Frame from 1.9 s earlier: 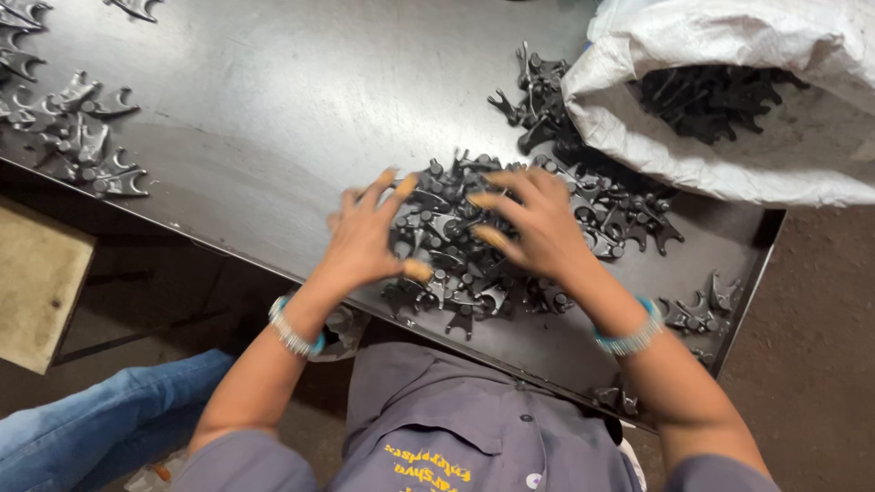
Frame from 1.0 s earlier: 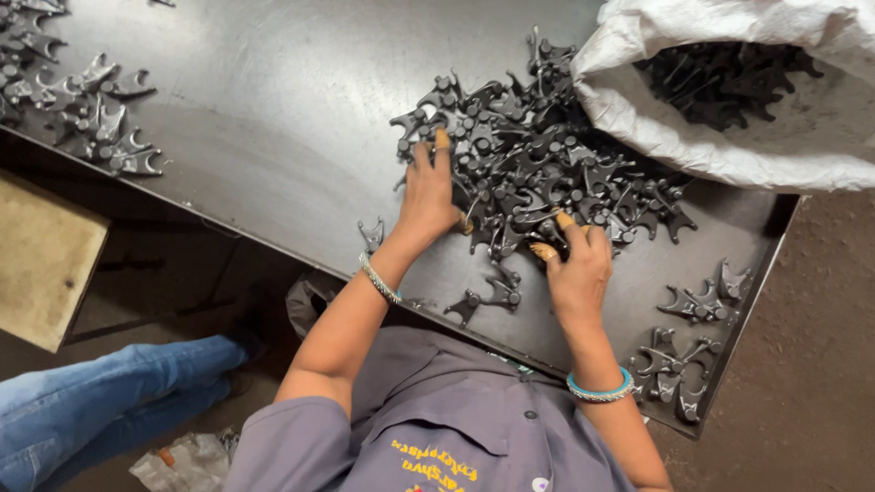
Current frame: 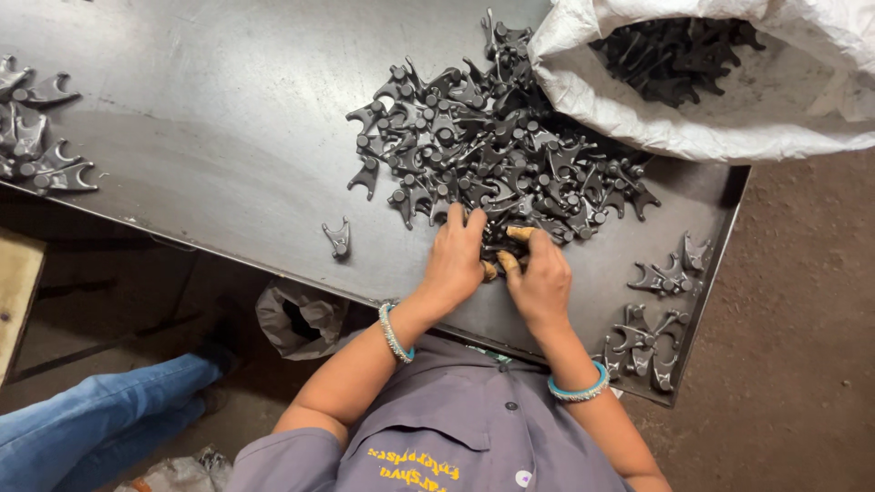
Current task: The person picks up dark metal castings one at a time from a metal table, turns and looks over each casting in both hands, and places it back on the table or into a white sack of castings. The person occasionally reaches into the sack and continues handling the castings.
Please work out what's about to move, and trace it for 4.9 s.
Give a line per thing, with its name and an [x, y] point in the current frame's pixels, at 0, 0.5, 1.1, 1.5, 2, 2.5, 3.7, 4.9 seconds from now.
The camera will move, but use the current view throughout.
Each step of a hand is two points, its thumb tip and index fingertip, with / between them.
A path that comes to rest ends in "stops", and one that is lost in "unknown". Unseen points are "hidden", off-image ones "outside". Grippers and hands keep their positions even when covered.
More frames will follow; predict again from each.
white woven sack: [711, 68] [711, 68] [711, 68] [751, 24] [718, 91] stops
dark forked metal casting: hidden hidden hidden hidden hidden [514, 273] [578, 277] [498, 312]
left hand: [485, 258]/[479, 227] [446, 136]/[547, 130] [516, 153]/[458, 79] outside outside [475, 291]/[474, 250] outside [490, 263]/[515, 292]
right hand: [504, 255]/[518, 234] [593, 206]/[566, 184] [492, 283]/[511, 246] [477, 287]/[484, 257] [484, 295]/[489, 269] [513, 300]/[526, 258] [599, 286]/[583, 267] [543, 292]/[541, 278]

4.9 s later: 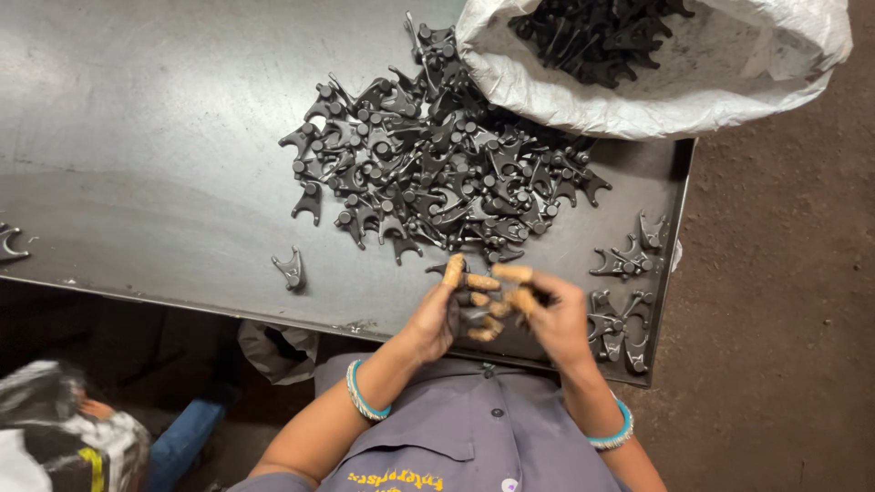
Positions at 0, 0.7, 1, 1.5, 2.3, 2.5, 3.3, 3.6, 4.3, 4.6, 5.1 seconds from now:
dark forked metal casting: [472, 314] hidden hidden hidden [473, 299] [449, 290] [467, 293] [462, 292] [459, 279] [467, 272] [513, 215]
dark forked metal casting: hidden hidden hidden hidden [515, 240] [518, 251] [532, 282] [482, 286] [478, 271] [484, 266] [528, 203]
dark forked metal casting: hidden hidden hidden hidden hidden hidden hidden hidden [540, 250] [566, 251] [572, 217]
left hand: [456, 267]/[486, 291] [477, 315]/[445, 257] [494, 300]/[460, 252] [499, 283]/[474, 249] [478, 255]/[506, 275] [449, 247]/[479, 269] [469, 246]/[505, 262] [461, 244]/[495, 255] [456, 233]/[489, 240] [467, 227]/[499, 234] [503, 155]/[537, 163]
right hand: [511, 289]/[508, 275] [527, 288]/[545, 261] [521, 283]/[534, 266] [538, 293]/[553, 279] [529, 258]/[539, 234] [534, 269]/[546, 240] [547, 292]/[546, 263] [537, 255]/[537, 222] [539, 267]/[554, 235] [592, 245]/[569, 230] [602, 208]/[575, 198]

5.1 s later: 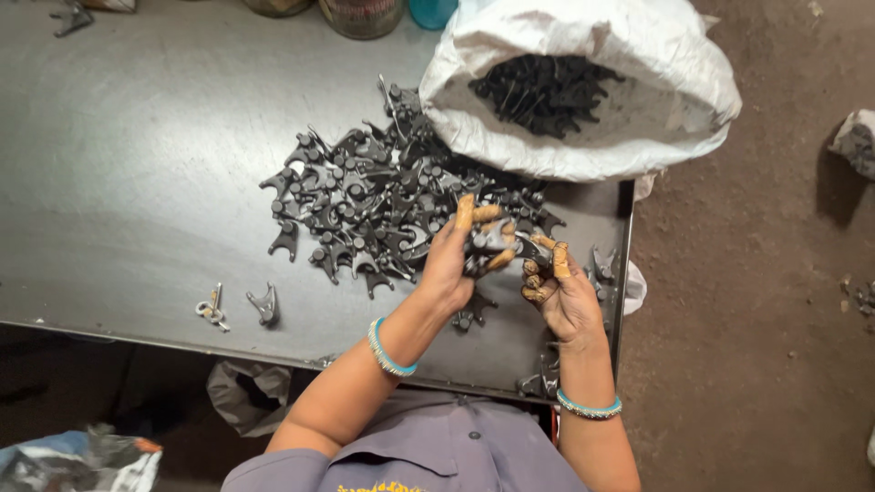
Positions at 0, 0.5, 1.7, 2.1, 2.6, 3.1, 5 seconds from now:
bunch of keys: [212, 309] [212, 309] [218, 299] [226, 284] [325, 228] [399, 218] hidden
dark forked metal casting: [535, 253] [547, 217] hidden hidden hidden hidden hidden
left hand: [468, 196]/[498, 203] [552, 107]/[533, 82] [249, 285]/[204, 277] [239, 269]/[204, 254] [338, 222]/[325, 195] [385, 204]/[377, 172] [290, 222]/[295, 195]
right hand: [560, 243]/[537, 235] [567, 200]/[547, 196] [370, 291]/[362, 279] [371, 283]/[361, 267] [351, 259]/[354, 202] [407, 218]/[413, 186] unknown

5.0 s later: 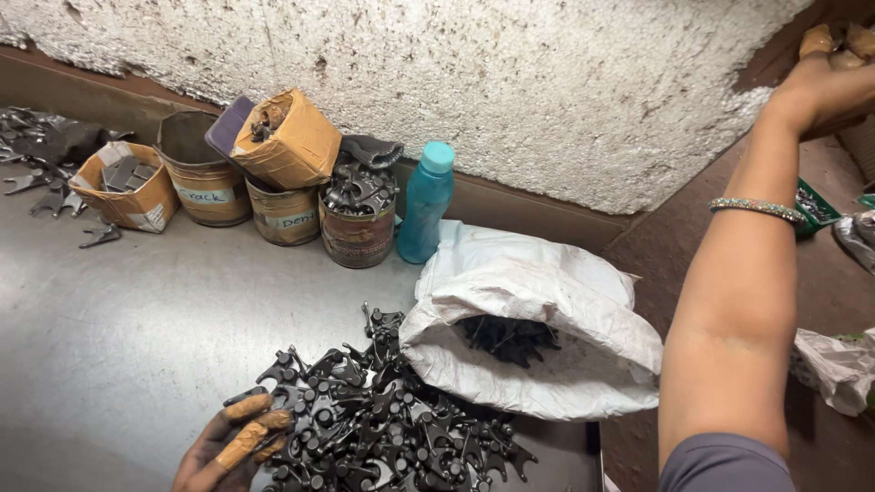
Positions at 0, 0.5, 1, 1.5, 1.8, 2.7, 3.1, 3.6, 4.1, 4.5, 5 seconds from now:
left hand: [245, 434]/[259, 400] [258, 433]/[272, 401] [270, 439]/[282, 409] outside/[417, 478] outside/[396, 483] outside outside outside outside outside outside

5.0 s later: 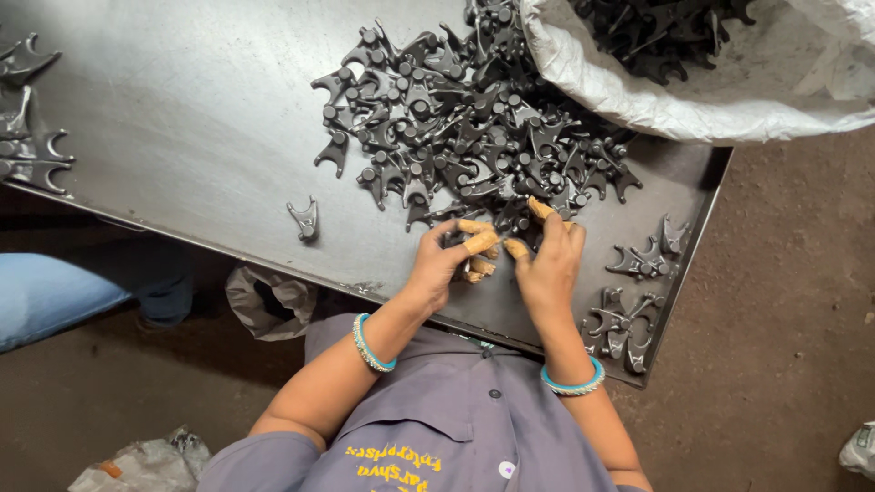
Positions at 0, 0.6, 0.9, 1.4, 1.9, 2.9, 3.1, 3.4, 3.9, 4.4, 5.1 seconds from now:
dark forked metal casting: [458, 246] [441, 247] [462, 251] [446, 261] [459, 263] hidden hidden hidden hidden hidden hidden
dark forked metal casting: [465, 260] [445, 252] [469, 254] [452, 258] [465, 262] hidden hidden hidden hidden hidden hidden
dark forked metal casting: [522, 225] [549, 266] [548, 269] [495, 242] [467, 255] hidden hidden hidden hidden hidden hidden
dark forked metal casting: hidden hidden hidden hidden hidden hidden [500, 265] [540, 248] [490, 245] [456, 210] [474, 227]
dark forked metal casting: hidden hidden hidden hidden hidden hidden hidden hidden hidden [509, 200] [529, 250]
left hand: [482, 237]/[487, 229] [471, 251]/[451, 210] [497, 258]/[486, 244] [449, 213]/[475, 230] [465, 219]/[489, 232] outside [671, 6]/outside [521, 180]/[528, 161] [470, 221]/[487, 221] [460, 212]/[455, 191] [484, 230]/[484, 209]
right hand: [523, 247]/[545, 215] [550, 279]/[570, 249] [559, 276]/[556, 243] [510, 245]/[518, 226] [587, 259]/[571, 244] [493, 280]/[486, 257] [495, 277]/[498, 251] [530, 262]/[556, 233] [510, 248]/[516, 224] [528, 217]/[530, 190] [530, 272]/[552, 251]

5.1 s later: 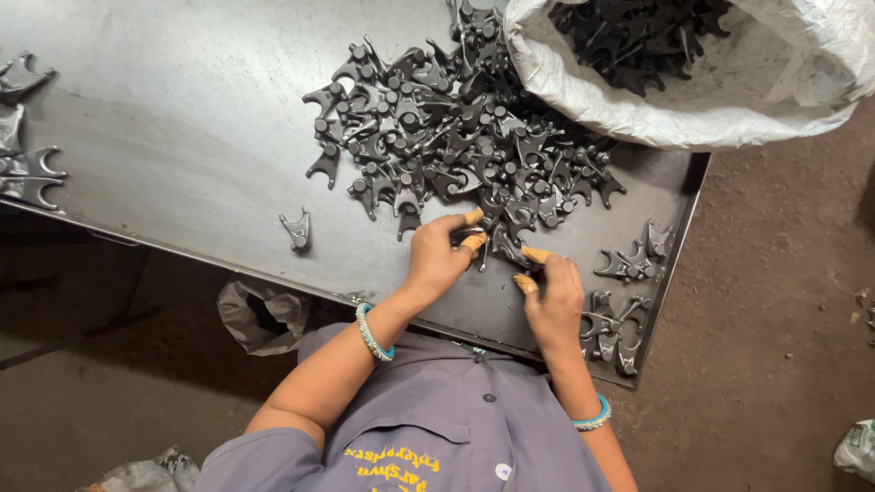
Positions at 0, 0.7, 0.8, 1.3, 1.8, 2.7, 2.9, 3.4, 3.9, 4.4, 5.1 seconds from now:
dark forked metal casting: [465, 235] [473, 259] [471, 257] [462, 250] [454, 246] [465, 266] [451, 262] [455, 273] [461, 272] [445, 257] [472, 265]
dark forked metal casting: [520, 257] [531, 276] [526, 270] [496, 258] [462, 243] [469, 263] [458, 260] [463, 264] [468, 268] [452, 254] [476, 262]
dark forked metal casting: hidden hidden hidden [497, 267] [516, 269] [476, 266] [461, 257] hidden hidden hidden hidden
dark forked metal casting: hidden hidden hidden hidden hidden hidden [530, 251] [545, 262] [552, 270] [459, 250] [476, 262]
dark forked metal casting: hidden hidden hidden hidden hidden hidden [501, 255] [501, 255] [501, 255] [501, 255] [541, 265]
left hand: [475, 238]/[474, 217] [500, 262]/[505, 258] [497, 260]/[499, 261] [477, 242]/[484, 251] [461, 253]/[467, 233] [466, 228]/[494, 250] [458, 226]/[484, 242] [470, 247]/[484, 250] [480, 240]/[499, 249] [445, 208]/[483, 219] [485, 234]/[496, 228]
right hand: [521, 278]/[542, 257] [553, 271]/[537, 256] [554, 269]/[534, 256] [537, 266]/[533, 261] [518, 271]/[529, 261] [521, 263]/[525, 246] [540, 245]/[545, 233] [536, 270]/[556, 247] [570, 273]/[565, 248] [498, 258]/[515, 230] [556, 275]/[573, 249]

